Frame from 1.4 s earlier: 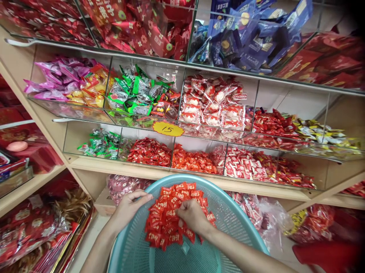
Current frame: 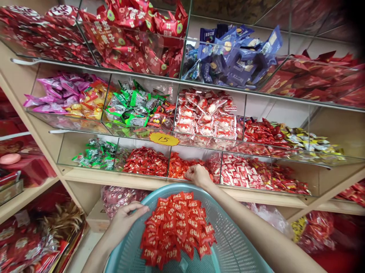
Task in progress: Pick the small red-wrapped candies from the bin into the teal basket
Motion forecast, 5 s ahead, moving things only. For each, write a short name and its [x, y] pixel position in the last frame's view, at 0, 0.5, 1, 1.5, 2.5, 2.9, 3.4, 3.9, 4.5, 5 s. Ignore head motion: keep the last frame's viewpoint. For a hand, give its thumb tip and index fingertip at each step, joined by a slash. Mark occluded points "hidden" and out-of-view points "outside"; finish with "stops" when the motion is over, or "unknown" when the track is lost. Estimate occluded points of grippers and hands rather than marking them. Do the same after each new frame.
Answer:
small red-wrapped candy: hidden [188, 170] [200, 199] [200, 220] [198, 221] hidden hidden hidden hidden hidden
small red-wrapped candy: hidden hidden hidden hidden hidden hidden hidden [178, 160] [207, 205] [212, 220]
right hand: [186, 175]/[187, 177] [187, 172]/[187, 175] [204, 196]/[204, 201] [200, 213]/[202, 216] [202, 215]/[204, 218] [200, 187]/[201, 191] [179, 173]/[181, 172] [180, 164]/[180, 166] [215, 204]/[214, 209] [217, 215]/[218, 221]

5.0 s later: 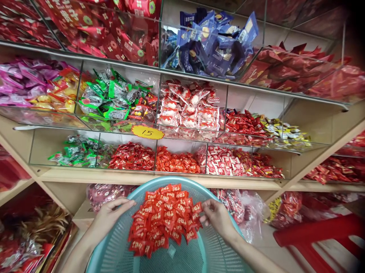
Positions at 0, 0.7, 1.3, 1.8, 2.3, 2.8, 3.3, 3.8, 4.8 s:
teal plastic basket: [170, 237] [170, 236] [170, 236] [170, 236] [171, 229] [170, 228] [170, 228] [170, 225] [172, 220]
right hand: [201, 204]/[203, 208] [198, 206]/[200, 210] [199, 207]/[199, 214] [199, 206]/[200, 213] [187, 168]/[188, 172] [170, 169]/[176, 162] [171, 170]/[176, 167] [174, 164]/[177, 165] [166, 165]/[175, 168]

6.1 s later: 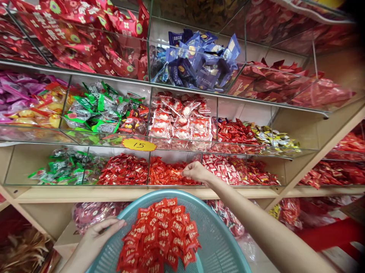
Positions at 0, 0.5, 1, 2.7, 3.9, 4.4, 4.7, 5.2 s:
teal plastic basket: [168, 244] [165, 252] [166, 250] [166, 244] [164, 254] [167, 242] [167, 241] [167, 239]
small red-wrapped candy: [180, 174] [192, 229] [182, 215] hidden hidden hidden hidden hidden
right hand: [181, 174]/[186, 177] [198, 238]/[199, 242] [186, 219]/[187, 222] [185, 173]/[184, 169] [201, 212]/[198, 214] [204, 208]/[201, 205] unknown

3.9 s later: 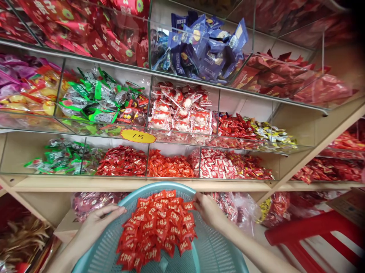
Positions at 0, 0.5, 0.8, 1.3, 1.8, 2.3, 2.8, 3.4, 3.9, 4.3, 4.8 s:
teal plastic basket: [162, 240] [165, 230] [164, 229] [165, 226] [165, 227] [164, 234] [161, 243] [162, 234] [165, 229] [165, 226] [165, 225]
small red-wrapped candy: hidden hidden hidden hidden hidden [182, 185] [185, 199] [178, 197] hidden hidden hidden
right hand: [197, 203]/[195, 204] [201, 199]/[198, 196] unknown

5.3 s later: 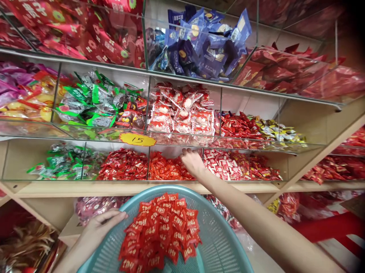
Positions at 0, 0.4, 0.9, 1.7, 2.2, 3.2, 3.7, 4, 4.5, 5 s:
teal plastic basket: [167, 242] [166, 254] [166, 264] [164, 266] [165, 260] [167, 236] [166, 236] [167, 237] [166, 241] [165, 254]
small red-wrapped candy: [182, 155] [183, 204] [188, 215] [174, 222] [171, 222] hidden hidden hidden hidden hidden
right hand: [185, 160]/[183, 160] [190, 202]/[190, 208] [190, 213]/[192, 217] [175, 223]/[176, 227] [170, 223]/[171, 224] unknown

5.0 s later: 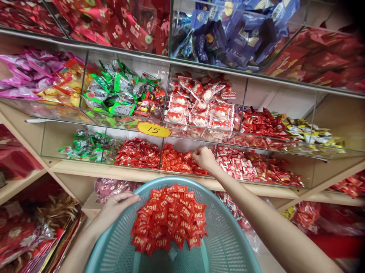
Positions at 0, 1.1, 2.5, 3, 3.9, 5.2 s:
teal plastic basket: [173, 237] [173, 239] [175, 224] [175, 224] [171, 241] [172, 239]
small red-wrapped candy: [191, 155] [185, 198] hidden hidden hidden hidden
small red-wrapped candy: hidden hidden hidden [185, 161] [175, 201] [160, 216]
right hand: [194, 155]/[195, 158] [188, 197]/[191, 201] [187, 170]/[187, 171] [187, 165]/[188, 167] [178, 199]/[181, 206] [164, 212]/[171, 221]

